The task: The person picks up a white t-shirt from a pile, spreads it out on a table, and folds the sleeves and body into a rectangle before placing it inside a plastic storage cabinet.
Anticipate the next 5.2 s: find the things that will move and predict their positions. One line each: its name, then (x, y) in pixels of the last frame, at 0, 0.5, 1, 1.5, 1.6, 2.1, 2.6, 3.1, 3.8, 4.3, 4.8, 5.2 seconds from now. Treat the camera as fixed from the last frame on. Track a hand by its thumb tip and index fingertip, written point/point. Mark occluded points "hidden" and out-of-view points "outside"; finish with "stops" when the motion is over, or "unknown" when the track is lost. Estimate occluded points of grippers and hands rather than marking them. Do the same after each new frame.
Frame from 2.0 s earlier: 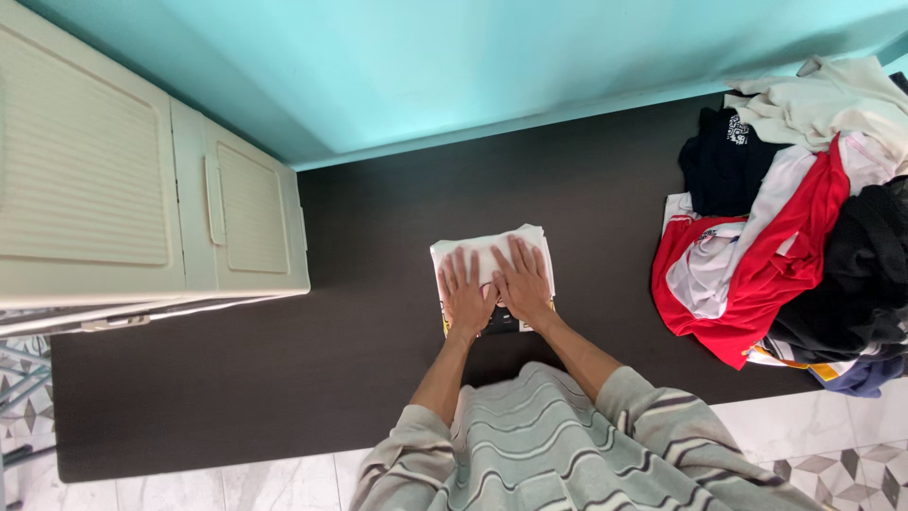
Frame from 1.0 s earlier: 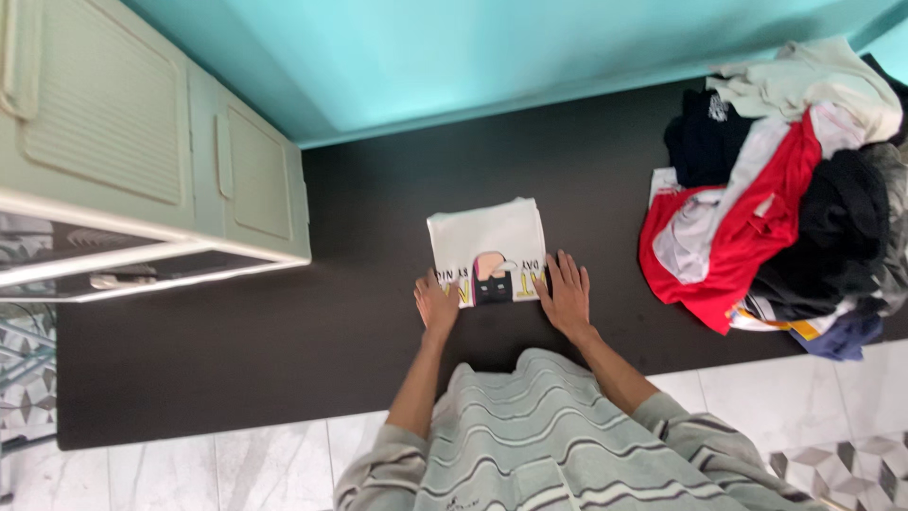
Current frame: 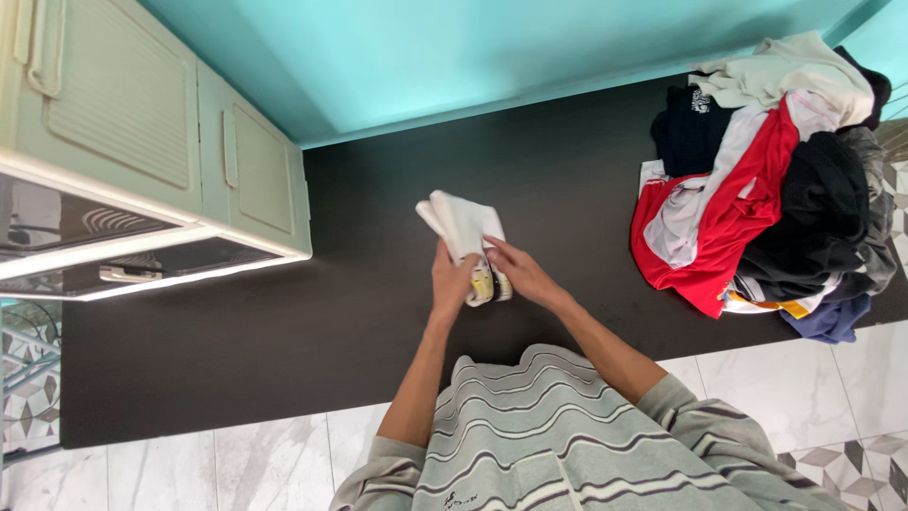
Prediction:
white printed t-shirt: (470, 244) (477, 257) (486, 261) (486, 263) (485, 263) (485, 265) (487, 267) (488, 268) (489, 263) (487, 260) stops
left hand: (475, 256)/(455, 234) (518, 278)/(511, 256) (451, 250)/(424, 250) (436, 238)/(423, 226) (434, 238)/(411, 226) (442, 286)/(429, 269) (453, 290)/(444, 282) (447, 277)/(442, 274) (447, 248)/(437, 240) (439, 274)/(441, 277) (463, 266)/(437, 244) (480, 265)/(459, 240)
right hand: (492, 254)/(486, 238) (522, 238)/(504, 255) (530, 267)/(543, 254) (535, 272)/(543, 250) (534, 273)/(543, 252) (533, 276)/(542, 262) (531, 269)/(545, 255) (528, 258)/(536, 253) (526, 239)/(532, 237) (536, 257)/(539, 259) (515, 256)/(526, 226) (491, 267)/(487, 242)

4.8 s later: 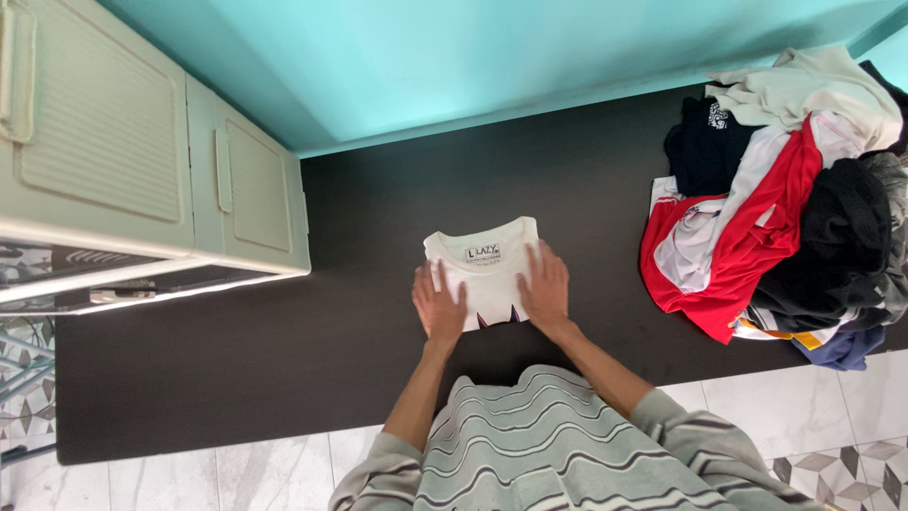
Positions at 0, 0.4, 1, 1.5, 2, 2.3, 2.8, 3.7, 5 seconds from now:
white printed t-shirt: (487, 275) (486, 273) (486, 279) (485, 278) (496, 314) (501, 336) (512, 361) (467, 397) (290, 425)
left hand: (463, 283)/(438, 260) (481, 281)/(459, 255) (454, 291)/(426, 274) (455, 296)/(427, 286) (461, 321)/(452, 319) (461, 335)/(460, 328) (469, 367)/(463, 347) (416, 402)/(411, 372) (233, 440)/(238, 408)
right hand: (518, 275)/(529, 244) (492, 286)/(489, 259) (532, 287)/(544, 259) (530, 283)/(549, 253) (538, 312)/(540, 306) (545, 329)/(539, 320) (565, 358)/(558, 328) (520, 392)/(523, 360) (327, 420)/(350, 382)

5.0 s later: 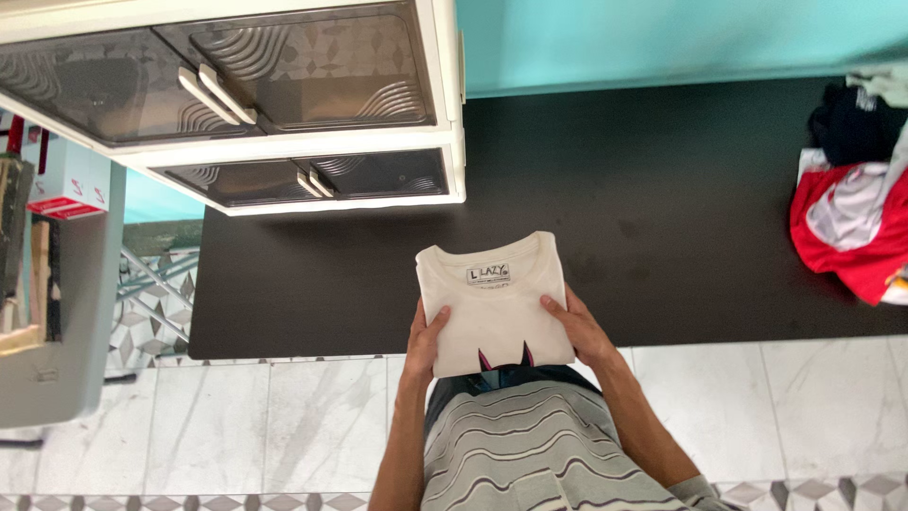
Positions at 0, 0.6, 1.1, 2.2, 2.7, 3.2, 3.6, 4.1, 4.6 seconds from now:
white printed t-shirt: (495, 308) (462, 294) (377, 301) (369, 306) (370, 309) (368, 304) (373, 306) (365, 312) (381, 314)
smoky translucent cabinet door: (312, 71) (312, 71) (312, 71) (312, 71) (403, 95) (466, 161) (531, 175) (535, 68) (535, 68)
left hand: (448, 312)/(435, 293) (415, 295)/(408, 278) (331, 300)/(329, 285) (336, 314)/(321, 294) (338, 316)/(321, 294) (337, 313)/(320, 293) (341, 318)/(327, 293) (334, 323)/(317, 302) (336, 308)/(354, 306)
right hand: (544, 300)/(547, 280) (514, 278)/(513, 265) (417, 292)/(427, 275) (275, 172)/(312, 116) (281, 202)/(314, 151) (413, 263)/(455, 252) (500, 279)/(534, 274) (415, 317)/(442, 304) (419, 304)/(427, 314)

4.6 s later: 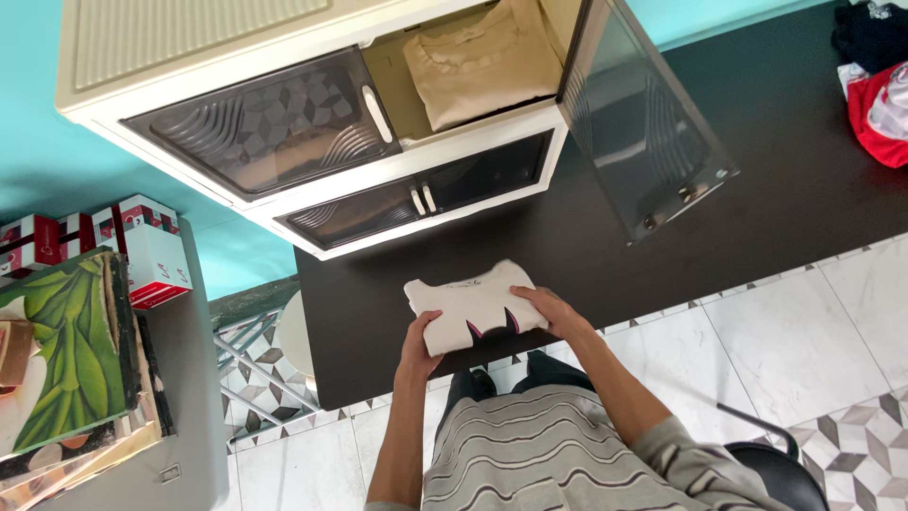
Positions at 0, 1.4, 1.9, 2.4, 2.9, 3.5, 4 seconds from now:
white printed t-shirt: (475, 308) (513, 194) (499, 76) outside outside (464, 3) (467, 2)
left hand: (435, 312)/(445, 309) (466, 220)/(445, 192) (452, 110)/(412, 67) (437, 3)/outside outside outside (464, 19)/(444, 3)
right hand: (513, 288)/(516, 299) (574, 194)/(578, 171) (553, 88)/(573, 45) outside outside outside outside

